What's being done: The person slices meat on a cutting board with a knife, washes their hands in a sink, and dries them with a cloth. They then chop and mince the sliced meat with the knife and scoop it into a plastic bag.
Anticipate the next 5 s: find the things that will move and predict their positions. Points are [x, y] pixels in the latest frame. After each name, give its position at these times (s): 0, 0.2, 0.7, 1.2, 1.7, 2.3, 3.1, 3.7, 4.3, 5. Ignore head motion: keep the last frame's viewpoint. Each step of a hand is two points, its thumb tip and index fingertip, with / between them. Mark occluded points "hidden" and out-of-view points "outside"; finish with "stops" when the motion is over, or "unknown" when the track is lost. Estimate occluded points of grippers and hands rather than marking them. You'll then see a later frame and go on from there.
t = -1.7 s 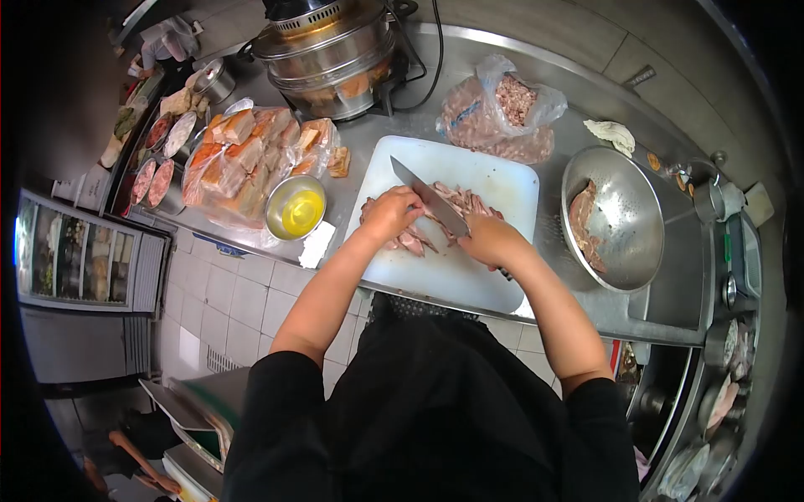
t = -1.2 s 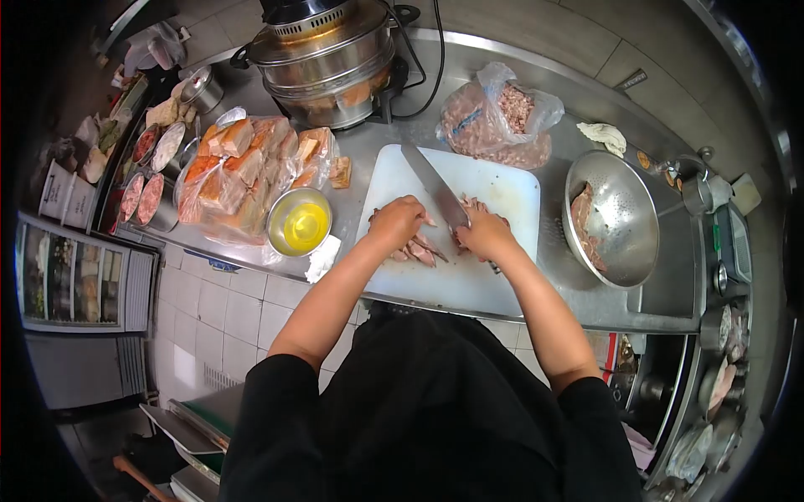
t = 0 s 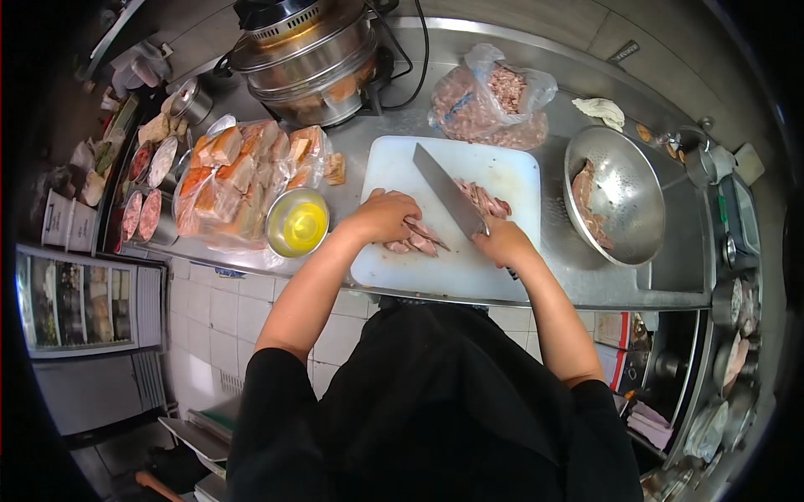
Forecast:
large kitchen knife: [455, 198] [464, 196] [461, 197] [457, 202] [440, 197] [432, 192] [525, 212] [516, 200] [557, 237] [557, 237]
thick slices of cooked meat: [408, 233] [408, 236] [411, 229] [419, 219] [411, 220] [403, 223] [406, 222] [402, 226] [391, 230] [391, 230]
left hand: [403, 229]/[415, 215] [404, 231]/[415, 217] [428, 218]/[426, 213] [431, 220]/[432, 209] [429, 216]/[429, 205] [431, 215]/[427, 205] [435, 213]/[431, 208] [430, 216]/[426, 209] [613, 313]/[622, 294] [704, 207]/[703, 185]
right hand: [476, 235]/[483, 226] [482, 233]/[489, 225] [481, 234]/[489, 231] [488, 243]/[493, 231] [468, 233]/[476, 222] [457, 235]/[463, 233] [534, 267]/[538, 247] [504, 245]/[515, 223] [596, 358]/[599, 350] [615, 391]/[609, 391]

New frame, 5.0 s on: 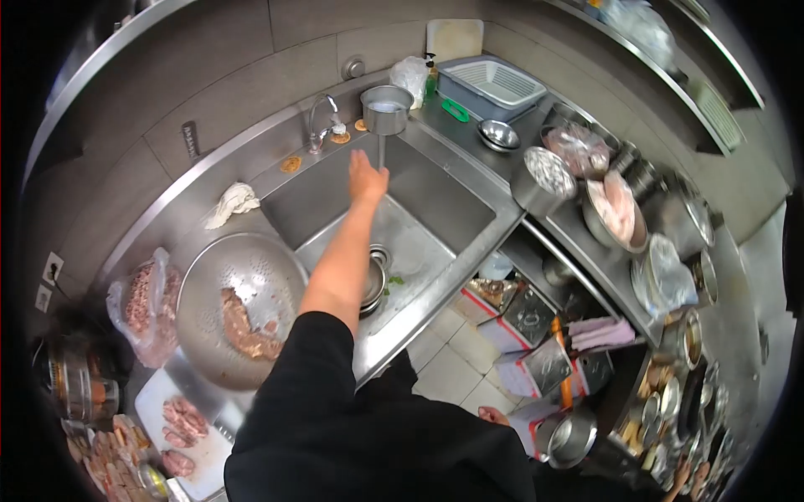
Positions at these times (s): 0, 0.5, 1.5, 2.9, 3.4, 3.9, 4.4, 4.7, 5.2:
left hand: [382, 165]/[359, 146] [362, 147]/[350, 141] [350, 125]/[359, 142] [346, 139]/[348, 138] [337, 187]/[347, 198] [357, 215]/[366, 225] [392, 290]/[349, 292] [368, 463]/[348, 468] outside
right hand: [478, 409]/[478, 408] [523, 309]/[521, 311] [360, 163]/[363, 163] [344, 142]/[341, 150] [329, 135]/[329, 137] [352, 190]/[358, 191] [369, 253]/[353, 238] [365, 452]/[346, 453] outside/[273, 501]

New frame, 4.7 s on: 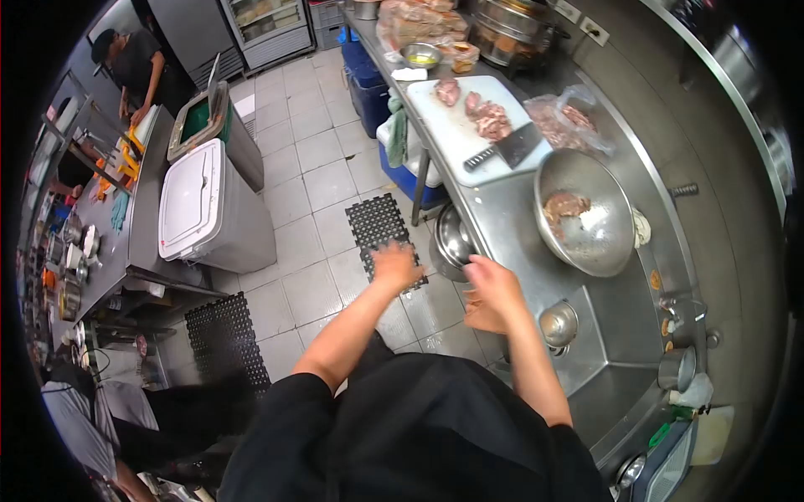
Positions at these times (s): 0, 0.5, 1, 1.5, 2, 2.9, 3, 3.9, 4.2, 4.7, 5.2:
large kitchen knife: [509, 148] [509, 148] [509, 148] [509, 148] [509, 148] [509, 148] [509, 148] [510, 129] [519, 132] [503, 92] [478, 82]
green cloth: [397, 132] [397, 132] [397, 126] [381, 125] [379, 123] [378, 113] [380, 114] [380, 114] [392, 110] [392, 110] hidden
left hand: [422, 269]/[420, 248] [316, 235]/[308, 224] [315, 183]/[311, 182] [374, 117]/[381, 133] [375, 113]/[383, 126] [389, 103]/[379, 116] [392, 102]/[383, 118] [375, 120]/[372, 120] [379, 97]/[379, 95] [466, 83]/[473, 83] [467, 92]/[473, 93]
right hand: [472, 272]/[472, 255] [380, 166]/[389, 159] [390, 134]/[396, 142] [377, 122]/[367, 128] [380, 121]/[385, 131] [386, 102]/[374, 106] [387, 104]/[376, 109] [482, 143]/[498, 152] [492, 150]/[506, 157] [483, 111]/[492, 120] [473, 95]/[482, 102]

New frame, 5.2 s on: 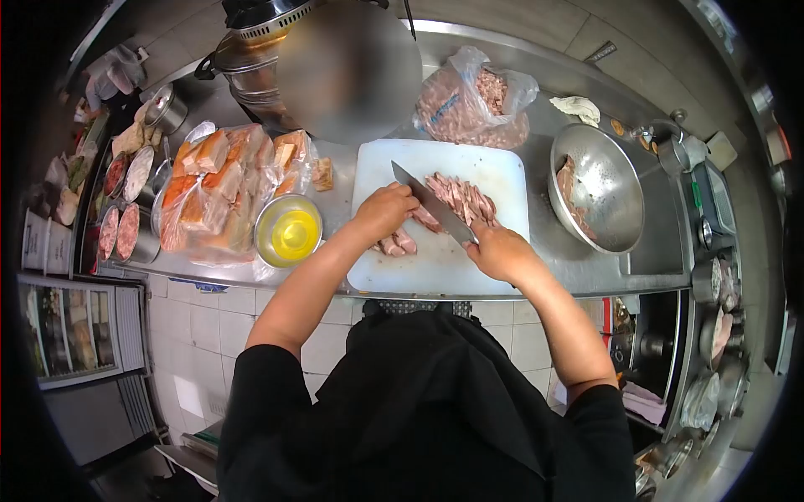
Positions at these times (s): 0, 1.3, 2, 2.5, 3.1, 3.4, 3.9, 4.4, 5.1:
large kitchen knife: [438, 208] [417, 186] [424, 182] [423, 181] [425, 182] [423, 183] [421, 197] [405, 182] [416, 179]
small browned pork chunk: [323, 174] [323, 174] [323, 174] [322, 167] [264, 146] hidden hidden hidden hidden
left hand: [409, 214]/[414, 207] [406, 212]/[409, 205] [400, 209]/[398, 202] [335, 170]/[318, 158] [278, 145]/[273, 142] [372, 180]/[375, 174] [405, 205]/[405, 204] [402, 204]/[403, 201] [377, 204]/[387, 195]
right hand: [470, 240]/[478, 230] [432, 216]/[443, 215] [442, 212]/[452, 208] [441, 214]/[450, 213] [442, 214]/[449, 211] [443, 213]/[451, 212] [445, 222]/[455, 227] [422, 210]/[434, 211] [435, 208]/[443, 215]

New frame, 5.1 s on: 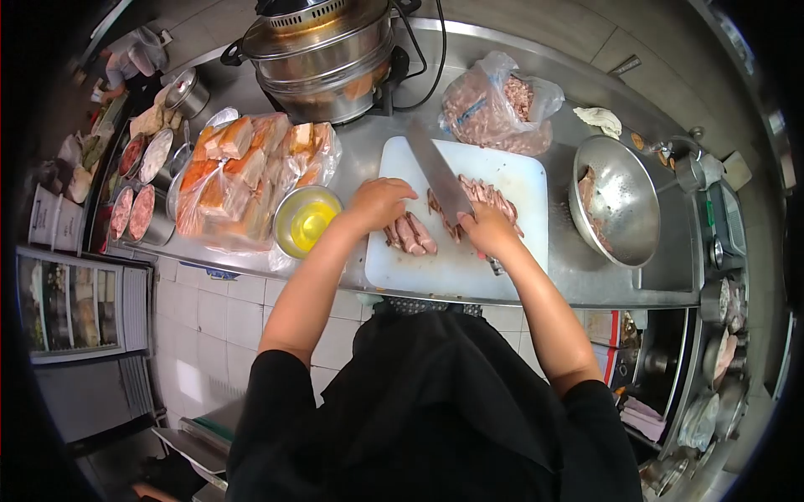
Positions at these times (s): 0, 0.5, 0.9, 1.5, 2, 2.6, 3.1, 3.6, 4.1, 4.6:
large kitchen knife: [441, 179] [453, 204] [453, 203] [456, 204] [445, 201] [432, 193] [424, 197] [449, 193] [456, 196] [453, 201]
thick slices of cooked meat: [410, 232] [414, 235] [415, 229] [433, 222] [432, 224] [425, 219] stops
left hand: [402, 202]/[412, 194] [404, 243]/[422, 220] [411, 236]/[424, 218] [432, 221]/[432, 213] [433, 220]/[432, 212] [416, 219]/[422, 213] [416, 218]/[421, 211] [414, 220]/[417, 214] [425, 211]/[432, 198] [425, 215]/[427, 209]
right hand: [459, 210]/[467, 218] [474, 234]/[484, 231] [476, 247]/[481, 239] [478, 245]/[488, 234] [470, 236]/[481, 224] [453, 232]/[464, 225] [445, 236]/[458, 229] [472, 234]/[482, 221] [479, 239]/[491, 233] [479, 243]/[489, 235]

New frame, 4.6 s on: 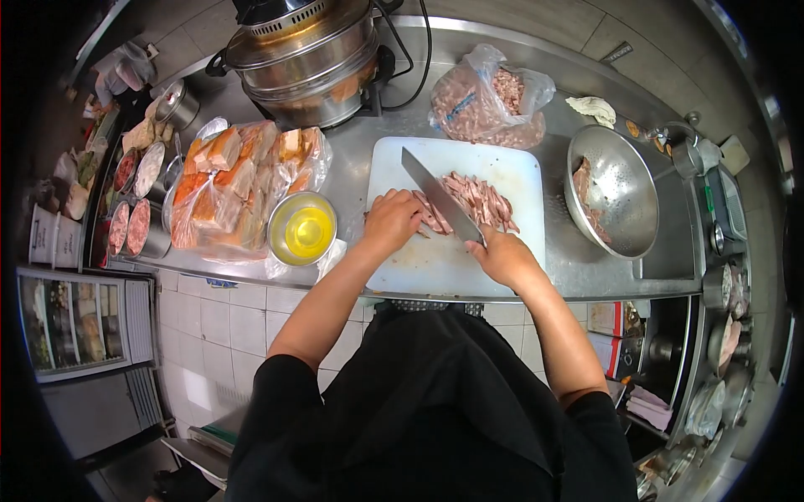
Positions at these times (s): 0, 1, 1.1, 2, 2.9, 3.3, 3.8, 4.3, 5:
large kitchen knife: [445, 201] [418, 179] [443, 174] [445, 200] [437, 214] [415, 184] [439, 195] [434, 209] [426, 204]
thick slices of cooked meat: [411, 217] [401, 221] [403, 220] [391, 230] [393, 223] stops
left hand: [418, 216]/[420, 209] [418, 215]/[419, 213] [419, 215]/[422, 209] [384, 163]/[387, 154] [412, 217]/[415, 213] [410, 214]/[415, 208] [399, 214]/[403, 207] [411, 220]/[415, 210] [412, 215]/[414, 212]
right hand: [472, 242]/[483, 233] [442, 213]/[448, 199] [462, 211]/[468, 189] [467, 237]/[470, 233] [466, 246]/[477, 237] [439, 215]/[448, 216] [464, 233]/[471, 229] [463, 246]/[473, 242] [444, 233]/[453, 232]

